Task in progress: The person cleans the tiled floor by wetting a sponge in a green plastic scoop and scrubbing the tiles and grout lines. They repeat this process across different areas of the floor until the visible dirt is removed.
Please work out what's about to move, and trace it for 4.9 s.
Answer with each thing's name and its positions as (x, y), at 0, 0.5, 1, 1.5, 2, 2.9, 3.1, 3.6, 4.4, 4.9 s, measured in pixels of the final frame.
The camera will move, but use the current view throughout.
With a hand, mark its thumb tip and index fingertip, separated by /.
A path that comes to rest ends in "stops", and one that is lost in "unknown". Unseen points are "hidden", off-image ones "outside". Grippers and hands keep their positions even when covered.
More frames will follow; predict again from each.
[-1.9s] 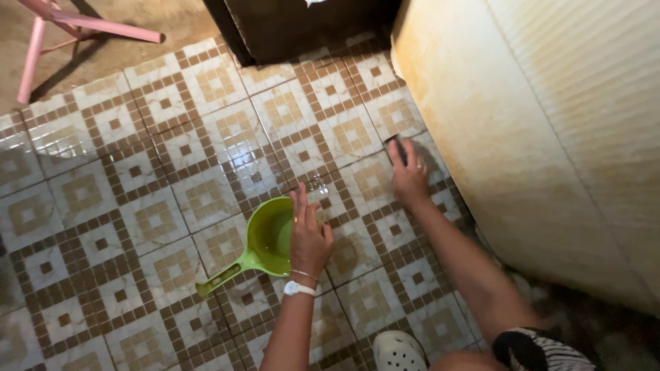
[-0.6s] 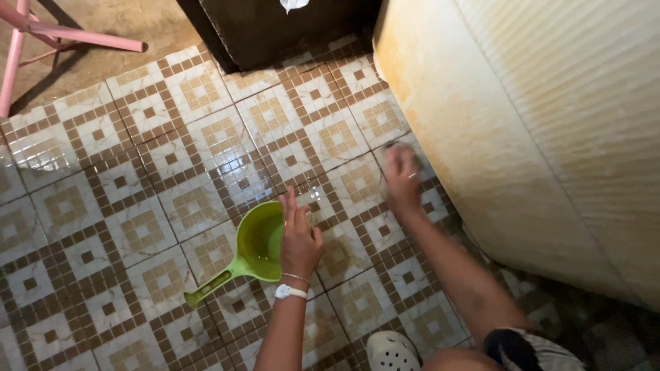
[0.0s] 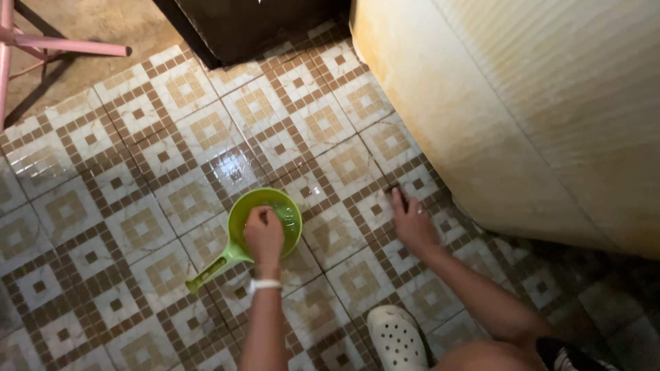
small dark scrub brush: (399, 199) (399, 196) (387, 189) (371, 202) (408, 191) (426, 186) (418, 222) (402, 214) (405, 226) (405, 209)
left hand: (269, 215)/(269, 211) (386, 189)/(379, 194) (299, 203)/(287, 198) (297, 216)/(288, 217) (295, 218)/(286, 220) (293, 218)/(287, 225) (294, 217)/(288, 222) (295, 216)/(289, 220) stops
right hand: (397, 215)/(397, 188) (397, 201)/(404, 179) (385, 192)/(394, 177) (381, 224)/(368, 199) (393, 217)/(405, 189) (411, 205)/(423, 177) (409, 236)/(416, 210) (404, 237)/(399, 211) (395, 248)/(400, 220) (402, 238)/(398, 204)

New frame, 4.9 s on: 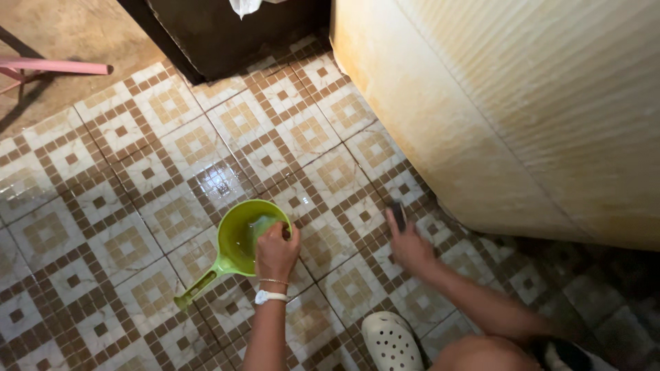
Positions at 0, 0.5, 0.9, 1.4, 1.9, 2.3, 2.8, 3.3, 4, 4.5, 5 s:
green plastic scoop: (249, 238) (249, 238) (249, 238) (249, 238) (249, 238) (249, 238) (249, 238) (249, 238) (249, 238) (249, 238) (316, 249)
small dark scrub brush: (398, 215) (392, 211) (399, 226) (402, 194) (413, 170) (414, 172) (419, 193) (387, 247) (407, 212) (400, 206) (364, 245)
left hand: (294, 224)/(288, 228) (293, 222)/(287, 224) (296, 221)/(290, 225) (296, 223)/(289, 226) (297, 224)/(291, 229) (298, 223)/(292, 228) (297, 223)/(290, 227) (295, 219)/(287, 226) (323, 207)/(325, 210) (350, 204)/(350, 196) (256, 266)/(254, 262)
right hand: (396, 244)/(391, 210) (402, 238)/(384, 208) (407, 243)/(388, 217) (402, 218)/(397, 186) (400, 183)/(405, 158) (398, 191)/(406, 160) (403, 217)/(411, 189) (379, 275)/(380, 242) (398, 230)/(403, 198) (396, 209)/(400, 186) (350, 201)/(354, 197)

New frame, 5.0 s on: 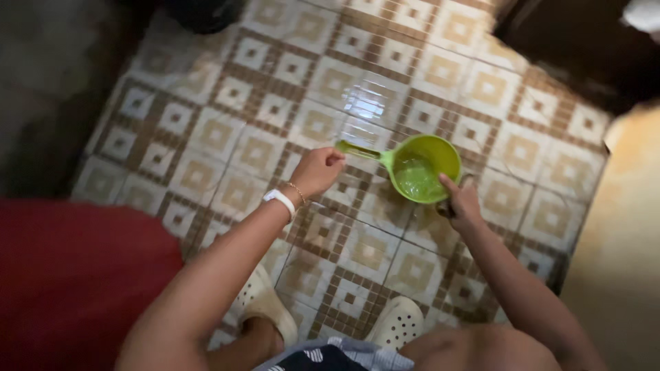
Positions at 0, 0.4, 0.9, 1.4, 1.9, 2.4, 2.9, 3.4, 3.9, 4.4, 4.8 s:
green plastic scoop: (423, 169) (377, 159) (230, 191) (146, 232) (106, 230) (189, 187) (230, 203) (298, 202) (297, 212) (230, 180) (161, 197)
small dark scrub brush: (448, 207) (405, 193) (264, 169) (188, 191) stops
large red plastic bucket: (72, 278) (72, 278) (72, 278) (72, 278) outside outside (110, 73) (344, 38) (464, 73) (418, 79) (418, 79)
left hand: (344, 162)/(341, 159) (319, 166)/(282, 130) (258, 211)/(257, 207) (191, 248)/(194, 259) (166, 248)/(174, 254) (214, 213)/(217, 213) (245, 213)/(239, 230) (292, 208)/(286, 218) (290, 205)/(288, 217) (230, 193)/(231, 207) (181, 232)/(189, 235)
right hand: (444, 180)/(450, 179) (415, 174)/(418, 174) (298, 152)/(303, 159) (240, 162)/(250, 154) outside outside/(20, 13) outside (534, 14)/outside (621, 107)/(613, 82) (405, 117)/(414, 105) (321, 180)/(330, 157)

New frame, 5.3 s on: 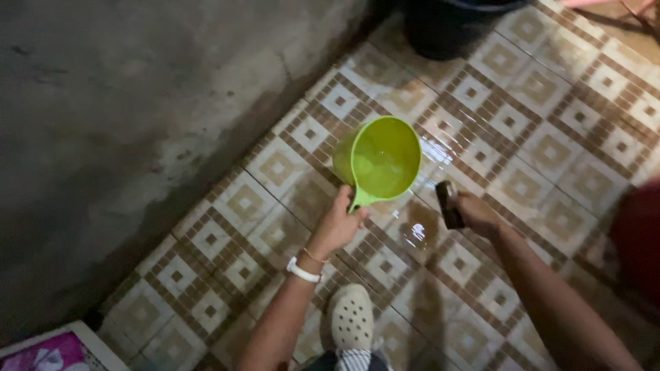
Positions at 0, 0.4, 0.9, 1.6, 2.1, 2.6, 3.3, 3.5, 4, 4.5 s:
green plastic scoop: (379, 160) (314, 110) (272, 99) (238, 148) (246, 159) (245, 158) (245, 153) stops
small dark scrub brush: (450, 205) (331, 117) (275, 83) (243, 48) (219, 28) (229, 20) (231, 7) (208, 41) (219, 16) (245, 12)
left hand: (369, 211)/(361, 194) (319, 167)/(306, 143) (282, 140)/(285, 136) (242, 176)/(250, 184) (245, 184)/(257, 191) (245, 182)/(255, 190) (247, 178)/(255, 189) (246, 177)/(254, 188) (248, 176)/(254, 186) (252, 182)/(254, 186)
right hand: (449, 202)/(445, 204) (351, 144)/(357, 130) (322, 142)/(316, 137) (316, 97)/(326, 92) (304, 74)/(314, 86) (301, 75)/(319, 67) (312, 57)/(321, 59) (301, 107)/(303, 104) (310, 71)/(321, 86) (322, 79)/(321, 62)

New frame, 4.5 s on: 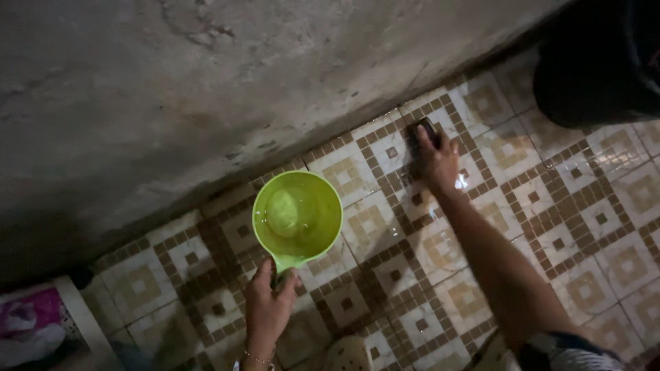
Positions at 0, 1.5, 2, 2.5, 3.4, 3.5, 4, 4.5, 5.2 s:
green plastic scoop: (297, 216) (305, 220) (302, 221) (311, 214) (307, 209) (307, 207) (309, 208) (362, 179) (325, 190)
small dark scrub brush: (425, 136) (374, 154) (429, 120) (387, 136) (358, 175) (371, 157) (418, 128) (414, 175) (381, 206)
left hand: (293, 272)/(291, 271) (302, 272)/(297, 269) (295, 273)/(292, 271) (306, 267)/(302, 265) (305, 262)/(302, 261) (305, 262)/(301, 266) (307, 259)/(302, 257) (359, 238)/(349, 225) (322, 241)/(324, 233)
right hand: (414, 157)/(422, 133) (385, 157)/(385, 144) (409, 143)/(414, 124) (383, 147)/(394, 136) (364, 179)/(366, 168) (382, 159)/(386, 157) (403, 153)/(420, 126) (409, 188)/(404, 164) (372, 208)/(372, 185)

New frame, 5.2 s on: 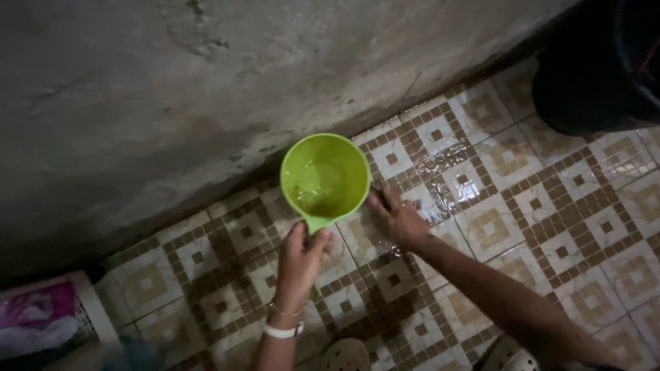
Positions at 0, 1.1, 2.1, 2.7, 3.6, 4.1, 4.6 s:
green plastic scoop: (325, 178) (280, 204) (289, 205) (284, 199) (289, 207) (294, 208) (306, 209)
small dark scrub brush: (378, 197) (346, 173) (350, 215) (361, 159) (346, 212) (352, 202) (359, 177)
left hand: (324, 225)/(325, 219) (284, 253)/(289, 252) (290, 251)/(295, 250) (289, 249)/(294, 246) (292, 255)/(295, 249) (304, 261)/(297, 259) (306, 259)/(296, 254)
right hand: (371, 198)/(369, 177) (350, 176)/(360, 179) (354, 227)/(349, 205) (350, 169)/(365, 154) (341, 207)/(344, 197) (357, 201)/(352, 202) (365, 179)/(372, 179)

